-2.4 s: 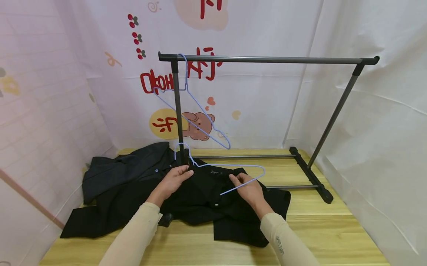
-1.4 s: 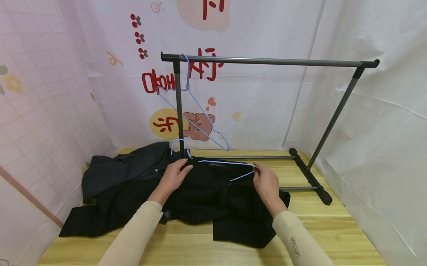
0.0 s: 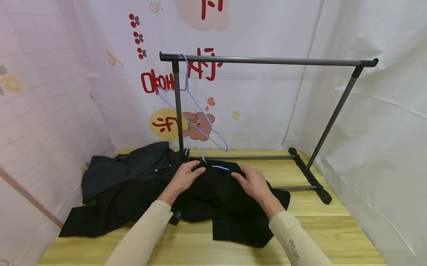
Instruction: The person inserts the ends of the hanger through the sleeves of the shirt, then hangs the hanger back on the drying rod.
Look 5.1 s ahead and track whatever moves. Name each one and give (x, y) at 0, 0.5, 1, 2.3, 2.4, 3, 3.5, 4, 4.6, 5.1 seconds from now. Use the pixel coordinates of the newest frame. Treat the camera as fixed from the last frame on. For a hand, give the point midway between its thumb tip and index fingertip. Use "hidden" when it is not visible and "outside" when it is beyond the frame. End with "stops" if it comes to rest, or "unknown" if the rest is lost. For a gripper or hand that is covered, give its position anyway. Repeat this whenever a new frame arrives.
light blue wire hanger: (207, 164) (221, 160) (217, 169) (207, 156) (207, 156) (217, 162) (221, 164) (222, 164) (230, 164) (228, 168)
left hand: (204, 167) (190, 171) (197, 172) (186, 169) (186, 168) (194, 172) (198, 174) (200, 174) (197, 173) (202, 171)
right hand: (235, 175) (244, 173) (243, 180) (265, 180) (269, 180) (255, 165) (244, 175) (246, 179) (252, 180) (250, 184)

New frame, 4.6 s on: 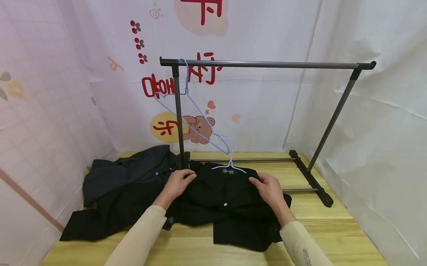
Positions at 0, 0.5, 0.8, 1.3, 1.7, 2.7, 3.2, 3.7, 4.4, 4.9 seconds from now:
black button-up shirt: (216, 205) (215, 207) (220, 201) (225, 189) (231, 182) (234, 179) (234, 181) (235, 182) stops
light blue wire hanger: (230, 167) (228, 170) (240, 163) (260, 154) (270, 149) (287, 154) (286, 154) (283, 154) (286, 154) (289, 155)
left hand: (197, 176) (202, 173) (191, 171) (177, 175) (163, 180) (130, 166) (170, 175) (221, 221) (160, 209) (132, 205)
right hand: (252, 182) (250, 186) (260, 181) (279, 176) (289, 175) (298, 181) (297, 184) (294, 180) (295, 183) (298, 184)

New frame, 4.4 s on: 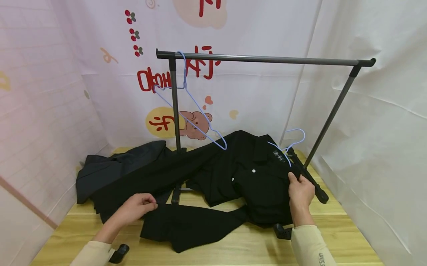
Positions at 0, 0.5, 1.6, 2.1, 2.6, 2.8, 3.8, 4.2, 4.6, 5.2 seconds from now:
black button-up shirt: (232, 178) (235, 179) (235, 179) (235, 180) (235, 179) (235, 179) (239, 180) (232, 184) (232, 189) (222, 189)
light blue wire hanger: (284, 151) (287, 153) (286, 153) (286, 153) (286, 153) (286, 154) (293, 155) (301, 154) stops
left hand: (156, 207) (127, 203) (141, 198) (152, 202) (194, 183) (198, 183) (189, 162) (156, 161) (145, 184) (130, 149)
right hand: (293, 180) (296, 182) (293, 179) (293, 177) (293, 181) (294, 181) (302, 184) (307, 182) (309, 184) (308, 180)

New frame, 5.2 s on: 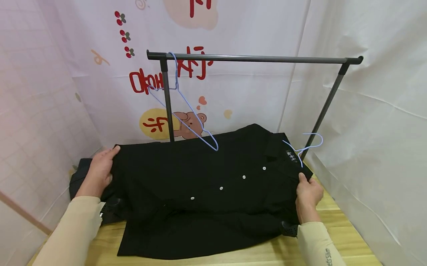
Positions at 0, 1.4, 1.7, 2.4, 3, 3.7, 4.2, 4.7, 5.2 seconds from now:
black button-up shirt: (217, 189) (218, 190) (214, 184) (218, 193) (221, 192) (224, 192) (225, 194) (226, 194) (229, 195)
light blue wire hanger: (297, 152) (293, 155) (295, 155) (293, 155) (298, 156) (303, 155) (303, 156) (303, 157) (310, 155)
left hand: (123, 151) (146, 185) (134, 175) (148, 227) (158, 212) (162, 204) (135, 193) (147, 217) (145, 220)
right hand: (301, 178) (301, 184) (301, 183) (299, 184) (303, 180) (307, 180) (307, 182) (306, 183) (314, 183)

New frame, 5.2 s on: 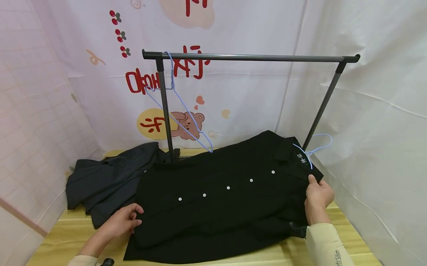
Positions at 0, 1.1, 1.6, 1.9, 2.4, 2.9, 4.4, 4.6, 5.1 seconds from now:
black button-up shirt: (227, 195) (232, 198) (236, 198) (248, 196) (274, 190) (296, 171) (291, 167) stops
light blue wire hanger: (308, 154) (306, 154) (308, 152) (315, 145) (333, 125) (348, 88) (321, 89) stops
left hand: (143, 221) (161, 149) (171, 139) (171, 140) (171, 140) (171, 140) (172, 141) (172, 141) (164, 161)
right hand: (312, 181) (314, 179) (318, 175) (328, 167) (353, 144) (371, 109) (344, 102) (331, 104) (278, 139)

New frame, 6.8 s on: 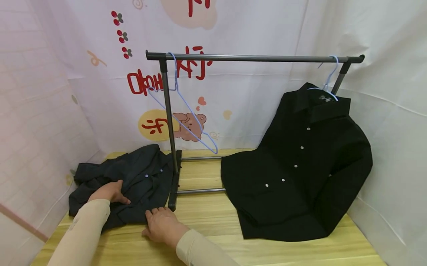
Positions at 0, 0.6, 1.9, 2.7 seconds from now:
dark grey button-up shirt: (130, 185) (133, 193) (202, 197) (208, 198)
left hand: (124, 194) (126, 193) (211, 217) (202, 168)
right hand: (143, 226) (161, 202) (235, 201) (241, 186)

